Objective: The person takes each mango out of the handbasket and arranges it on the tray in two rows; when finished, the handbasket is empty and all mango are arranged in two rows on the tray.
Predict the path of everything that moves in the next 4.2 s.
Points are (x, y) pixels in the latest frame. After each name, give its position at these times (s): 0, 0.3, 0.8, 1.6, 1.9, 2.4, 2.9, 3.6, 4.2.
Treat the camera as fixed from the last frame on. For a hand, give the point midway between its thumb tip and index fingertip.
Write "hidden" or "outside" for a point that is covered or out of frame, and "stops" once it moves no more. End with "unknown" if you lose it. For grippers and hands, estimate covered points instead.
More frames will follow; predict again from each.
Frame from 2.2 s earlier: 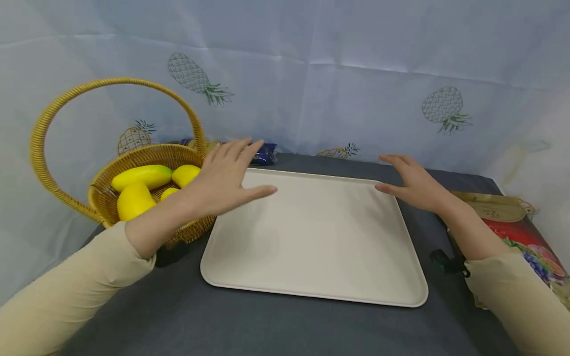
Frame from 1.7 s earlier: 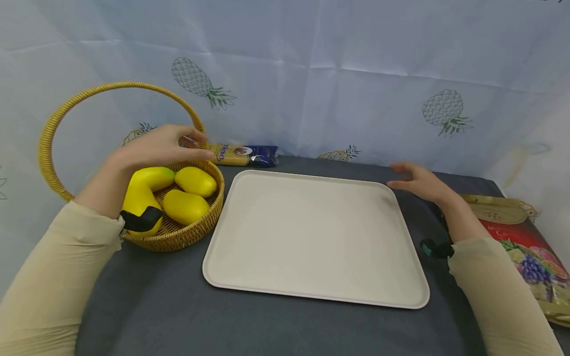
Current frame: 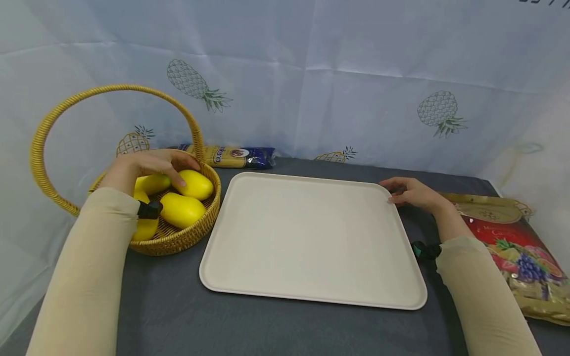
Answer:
yellow mango: (193, 185) (194, 185) (194, 185) (193, 184) (191, 180) (193, 168) (210, 167) (261, 169) (301, 168)
left hand: (192, 176) (191, 177) (190, 180) (184, 179) (184, 172) (187, 159) (205, 155) (257, 160) (293, 156)

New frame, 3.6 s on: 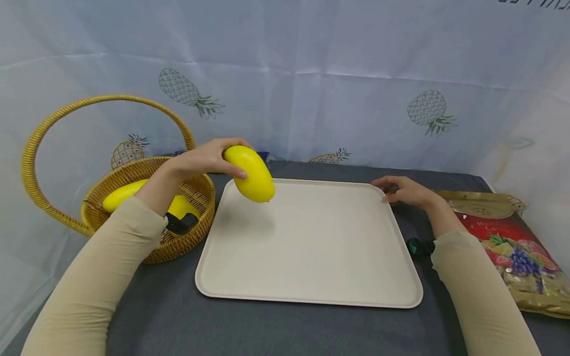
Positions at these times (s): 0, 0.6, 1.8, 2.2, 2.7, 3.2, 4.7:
yellow mango: (250, 173) (291, 170) (341, 190) (342, 199) stops
left hand: (249, 165) (285, 159) (338, 179) (339, 187) (336, 187) (335, 189) (318, 159)

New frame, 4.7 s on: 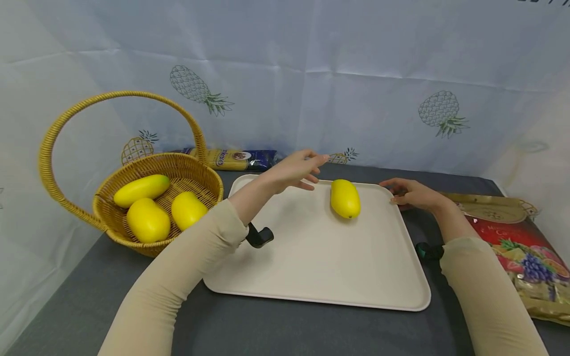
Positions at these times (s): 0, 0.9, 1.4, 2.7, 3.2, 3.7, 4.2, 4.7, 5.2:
yellow mango: (189, 211) (189, 211) (189, 211) (189, 211) (189, 211) (189, 212) (190, 211) (191, 207) (192, 200)
left hand: (327, 158) (286, 137) (244, 136) (188, 162) (191, 182) (189, 198) (188, 201) (188, 195) (190, 189)

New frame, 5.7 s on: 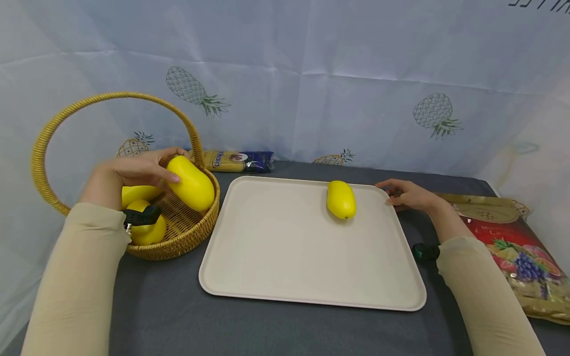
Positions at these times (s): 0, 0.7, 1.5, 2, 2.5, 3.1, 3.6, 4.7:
yellow mango: (191, 184) (218, 171) (269, 170) (289, 172) (307, 187) (313, 197) (312, 196) (308, 195)
left hand: (183, 170) (212, 152) (266, 148) (284, 156) (304, 171) (309, 183) (307, 183) (299, 177)

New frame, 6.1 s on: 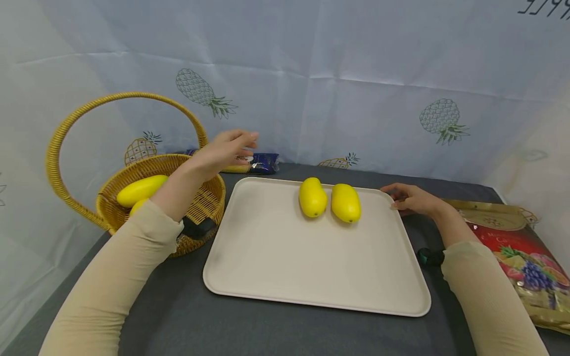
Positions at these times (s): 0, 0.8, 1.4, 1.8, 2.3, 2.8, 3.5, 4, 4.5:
green-tipped yellow mango: (143, 190) (143, 190) (143, 190) (143, 190) (143, 190) (143, 190) (150, 188) (165, 175) (184, 171)
left hand: (255, 136) (207, 138) (189, 141) (174, 147) (168, 157) (167, 172) (159, 184) (178, 164) (189, 154)

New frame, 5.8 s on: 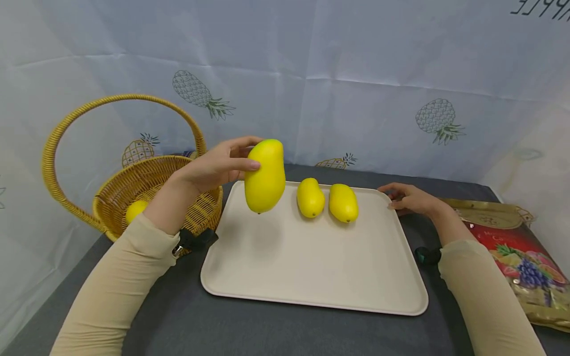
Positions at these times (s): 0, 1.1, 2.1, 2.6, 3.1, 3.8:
green-tipped yellow mango: (265, 176) (322, 204) (355, 240) (356, 247) (354, 255) (353, 262)
left hand: (264, 155) (318, 184) (349, 222) (350, 231) (352, 243) (348, 249)

